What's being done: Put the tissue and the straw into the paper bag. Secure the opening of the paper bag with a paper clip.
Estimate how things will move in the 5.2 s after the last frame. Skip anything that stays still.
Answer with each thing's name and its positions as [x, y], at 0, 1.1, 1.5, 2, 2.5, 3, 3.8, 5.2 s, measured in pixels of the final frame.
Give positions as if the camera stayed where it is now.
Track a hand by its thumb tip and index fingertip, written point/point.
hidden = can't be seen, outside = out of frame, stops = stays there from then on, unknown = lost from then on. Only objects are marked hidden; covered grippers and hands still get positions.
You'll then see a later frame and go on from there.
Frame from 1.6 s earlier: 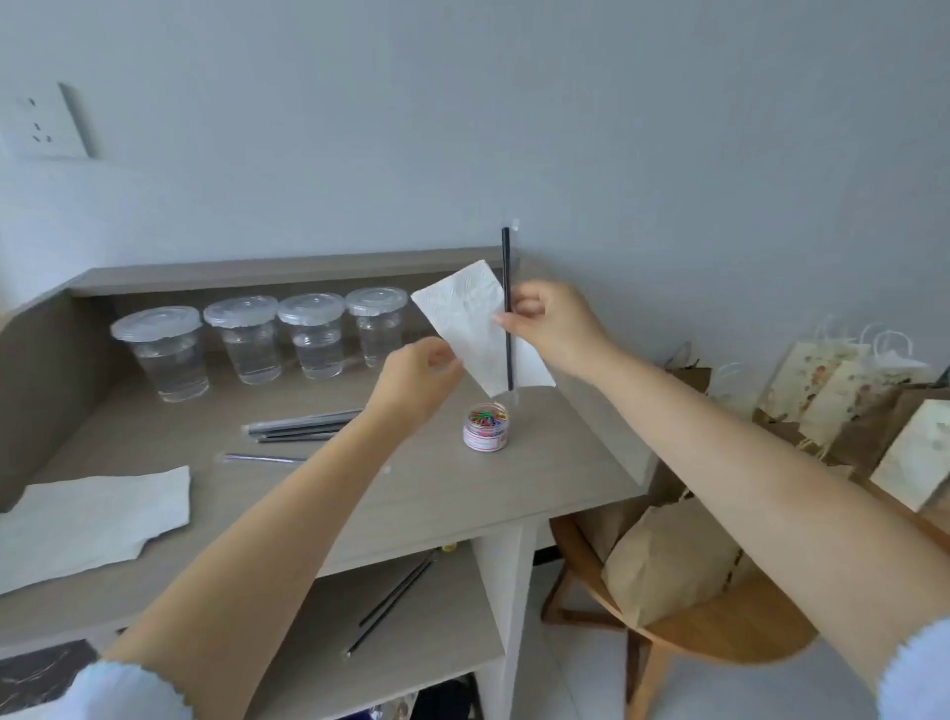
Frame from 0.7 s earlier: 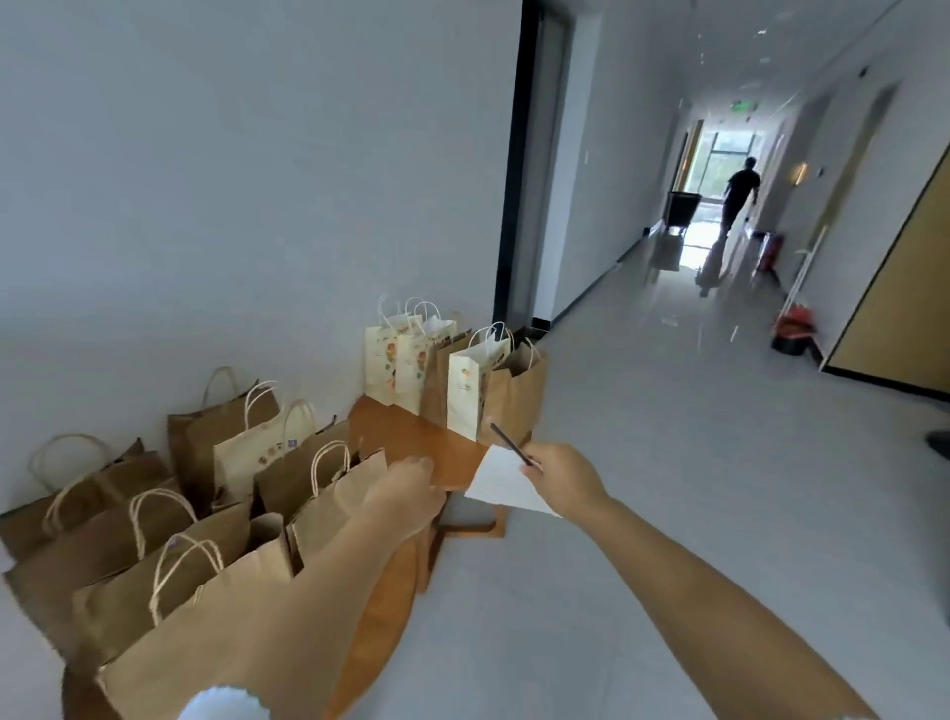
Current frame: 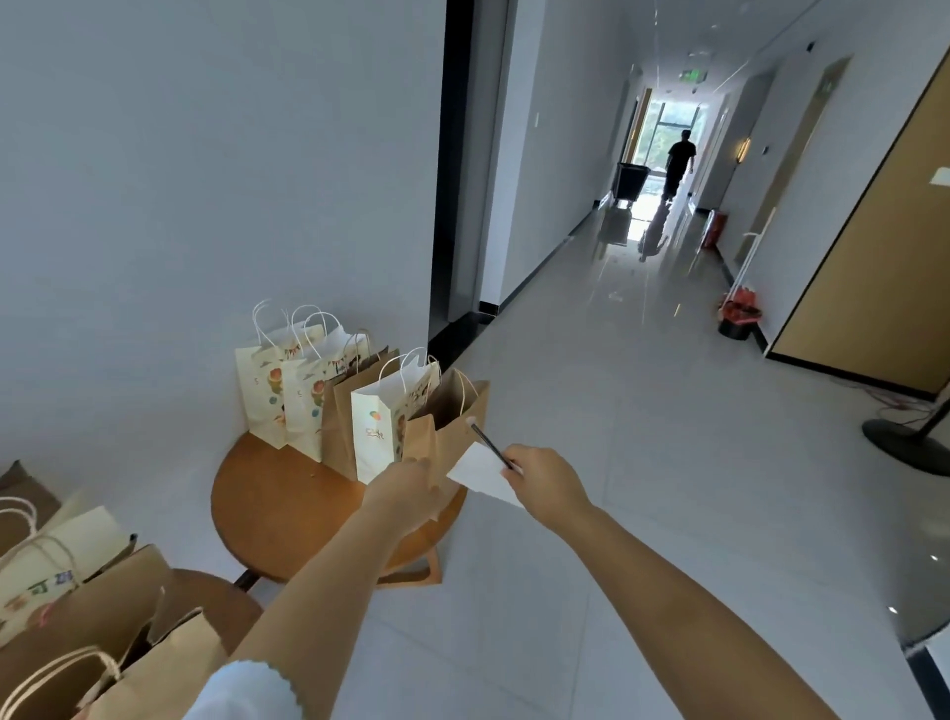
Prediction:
white tissue: [482, 472] [482, 343] [451, 342] [437, 399] [455, 412] [455, 412] hidden hidden
wrapped black straw: [497, 451] [506, 323] [474, 319] [442, 379] [453, 395] hidden hidden hidden
brown paper bag marked 8: [448, 428] [450, 448] [448, 453] [443, 453] [452, 436] stops
left hand: [442, 479]/[434, 459] [443, 400]/[439, 397] [461, 421]/[424, 399] [458, 419]/[417, 395] [444, 372]/[421, 396] [378, 375]/[340, 376] outside unknown
right hand: [508, 461]/[507, 463] [495, 334]/[496, 339] [459, 338]/[466, 338] [447, 395]/[446, 397] [433, 367]/[430, 372] [381, 364]/[357, 359] outside unknown

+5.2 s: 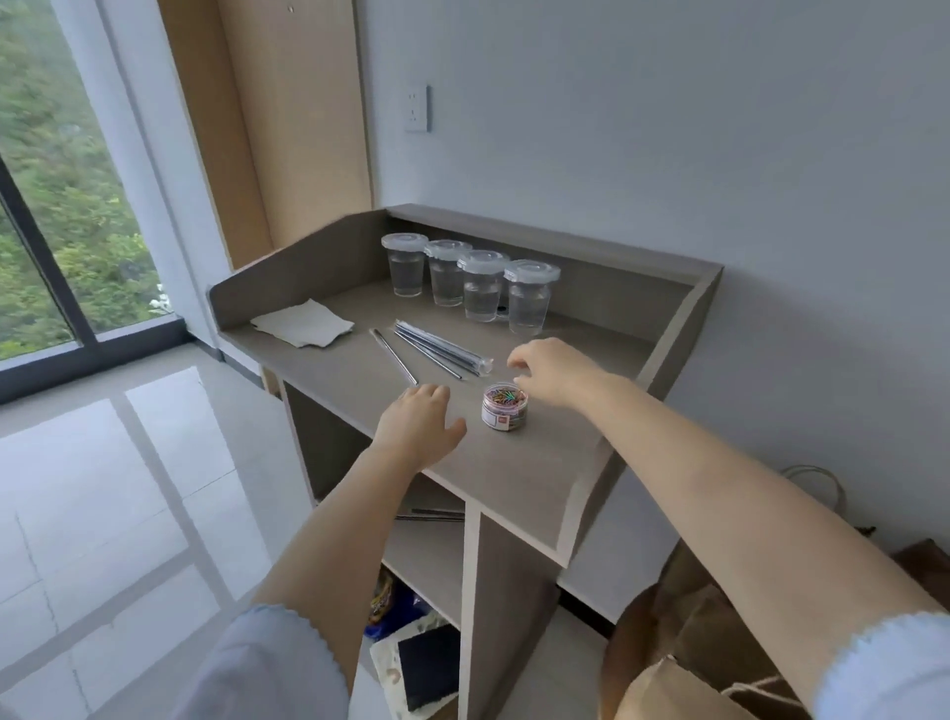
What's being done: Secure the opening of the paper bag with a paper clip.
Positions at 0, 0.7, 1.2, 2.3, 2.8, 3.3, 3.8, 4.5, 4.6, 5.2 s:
pink paper clip: hidden hidden hidden [542, 362] [722, 374] outside hidden hidden hidden hidden
left hand: [463, 410]/[444, 391] [456, 387]/[445, 375] [456, 391]/[443, 381] [476, 376]/[468, 359] [634, 368]/[627, 338] outside unknown
right hand: [521, 374]/[508, 362] [493, 393]/[495, 397] [491, 394]/[490, 397] [548, 354]/[540, 343] [737, 368]/[733, 356] outside unknown

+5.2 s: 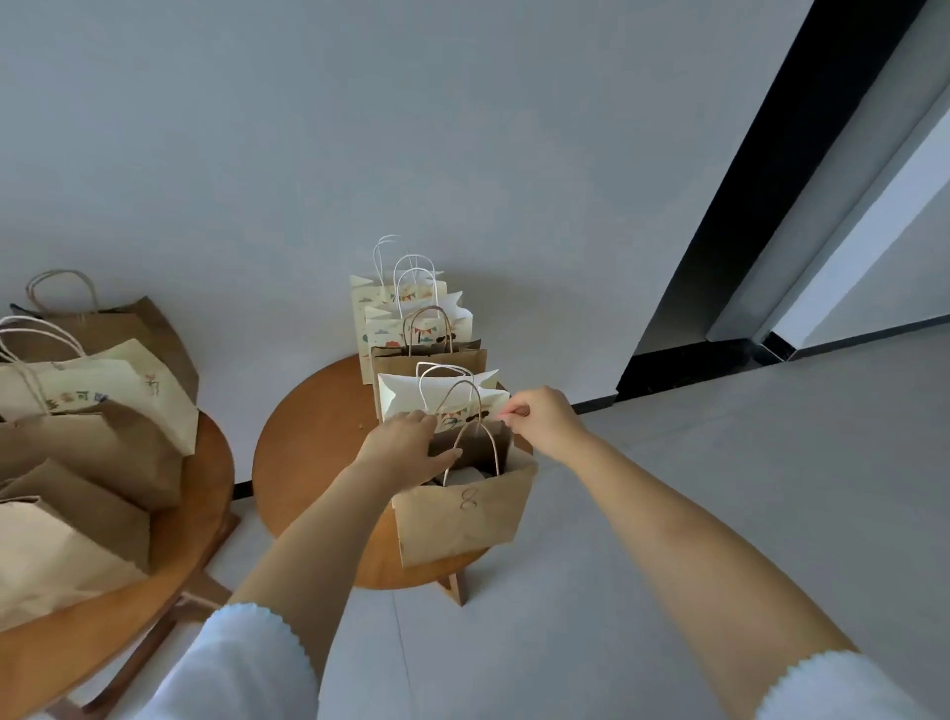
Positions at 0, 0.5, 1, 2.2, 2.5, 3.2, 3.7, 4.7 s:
pink paper clip: [502, 417] [485, 432] [465, 451] [469, 436] [466, 438] [462, 441] [458, 447] [470, 453]
left hand: [461, 446]/[438, 427] [421, 492]/[401, 459] [418, 458]/[418, 455] [456, 452]/[441, 452] [459, 450]/[441, 451] [458, 447]/[442, 451] [453, 448]/[439, 450] [451, 461]/[444, 448]
right hand: [504, 413]/[498, 411] [488, 425]/[479, 423] [465, 444]/[458, 443] [473, 430]/[468, 435] [470, 433]/[464, 437] [471, 433]/[470, 440] [480, 468]/[471, 459] [495, 486]/[489, 450]

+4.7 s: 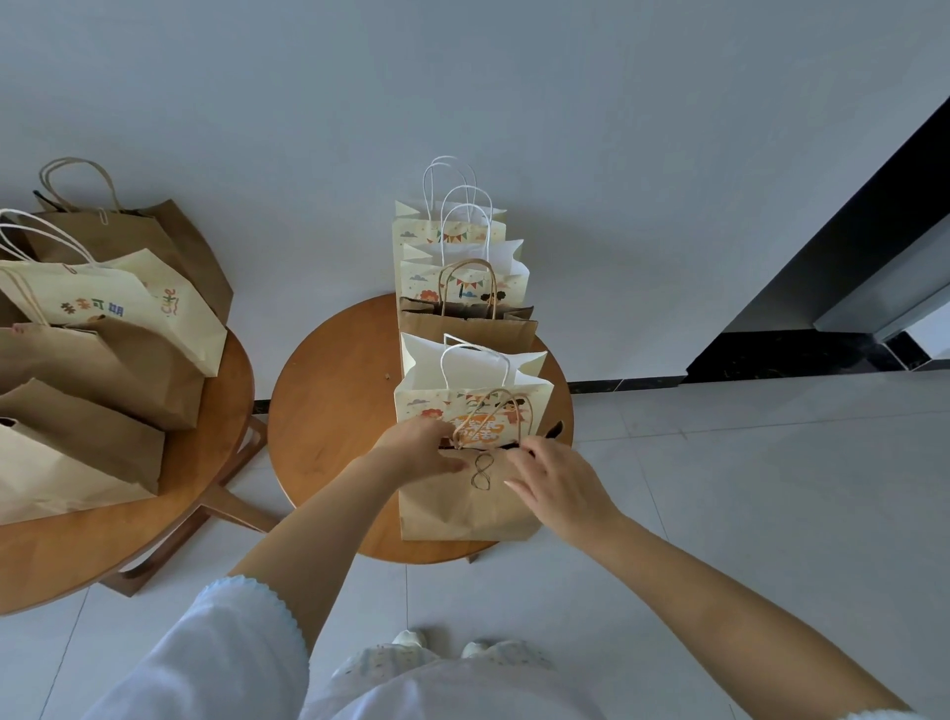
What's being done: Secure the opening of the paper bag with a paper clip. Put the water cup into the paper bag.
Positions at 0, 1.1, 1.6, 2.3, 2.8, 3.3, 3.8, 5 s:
brown paper bag marked 8: [475, 490] [463, 504] [296, 468] [269, 341] [306, 277] [321, 278] [302, 262] hidden
pink paper clip: [491, 451] hidden hidden hidden [306, 244] [326, 247] [309, 227] hidden
left hand: [466, 459]/[463, 437] [405, 466]/[405, 461] [191, 426]/[173, 427] [202, 300]/[190, 310] [252, 247]/[260, 259] [278, 243]/[279, 243] [267, 221]/[256, 215] outside
right hand: [513, 500]/[513, 458] [528, 461]/[536, 458] [365, 390]/[384, 397] [324, 282]/[333, 287] [362, 237]/[359, 240] [359, 244]/[367, 244] [322, 212]/[333, 176] outside

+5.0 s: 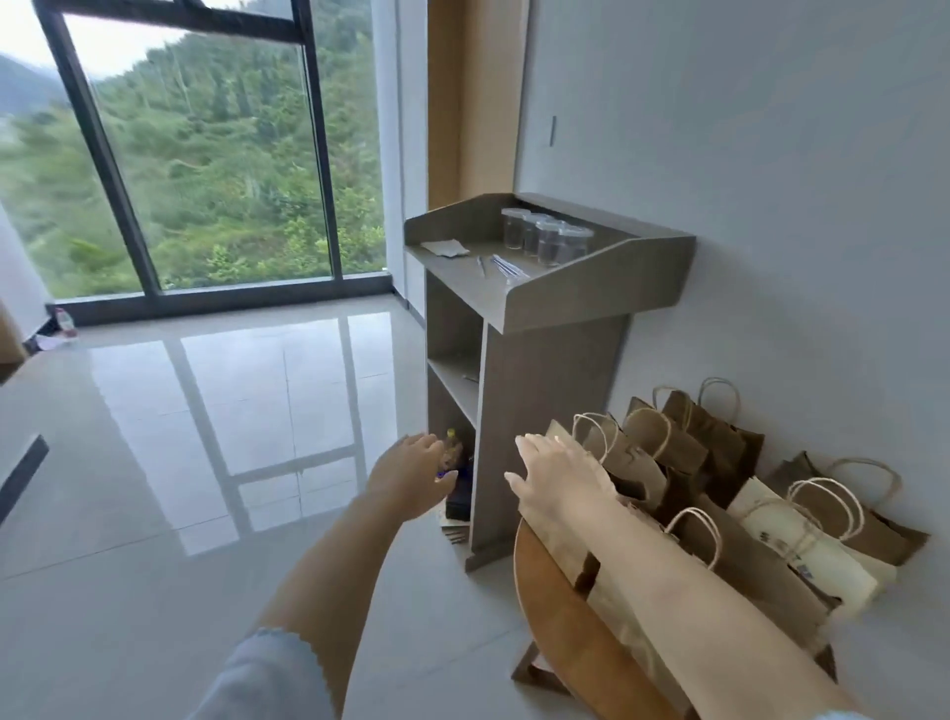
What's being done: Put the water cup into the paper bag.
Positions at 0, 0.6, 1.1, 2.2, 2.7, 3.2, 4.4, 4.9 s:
clear lidded water cup: [573, 246] [573, 246] [573, 246] [573, 246] [571, 250] [572, 253] [504, 325] [452, 569]
left hand: [459, 467]/[444, 447] [418, 372]/[409, 359] [448, 275]/[443, 267] [507, 244]/[505, 245] [512, 245]/[513, 245] [510, 242]/[508, 243] [481, 291]/[500, 298] [463, 466]/[487, 475]
right hand: [507, 464]/[515, 435] [440, 364]/[449, 348] [467, 264]/[478, 253] [544, 233]/[564, 227] [551, 234]/[584, 224] [558, 236]/[580, 228] [487, 280]/[522, 273] [447, 478]/[492, 508]

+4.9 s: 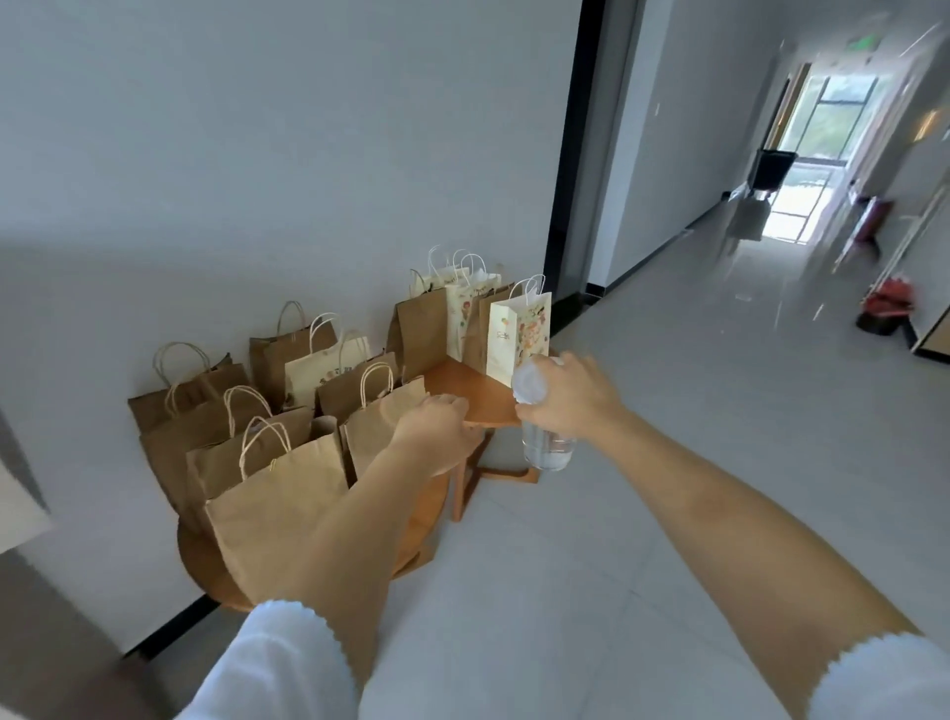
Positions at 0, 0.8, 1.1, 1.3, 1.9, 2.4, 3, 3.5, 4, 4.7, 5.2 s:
clear lidded water cup: [545, 419] [582, 330] [577, 307] [576, 296] [567, 280] [549, 270] [541, 267] [539, 281] [544, 251] [526, 309] [534, 322]
left hand: [477, 419]/[459, 420] [549, 313]/[536, 309] [545, 292]/[530, 290] [546, 286]/[532, 285] [526, 299]/[518, 303] [513, 299]/[507, 296] [525, 309]/[503, 297] [532, 315]/[502, 297] [530, 314]/[497, 295] stops
right hand: [514, 404]/[533, 360] [568, 312]/[577, 287] [567, 289]/[574, 269] [568, 281]/[571, 261] [567, 269]/[559, 251] [548, 263]/[539, 245] [546, 260]/[535, 244] [551, 279]/[532, 257] [553, 246]/[540, 223] [547, 308]/[518, 293] [559, 314]/[530, 312]

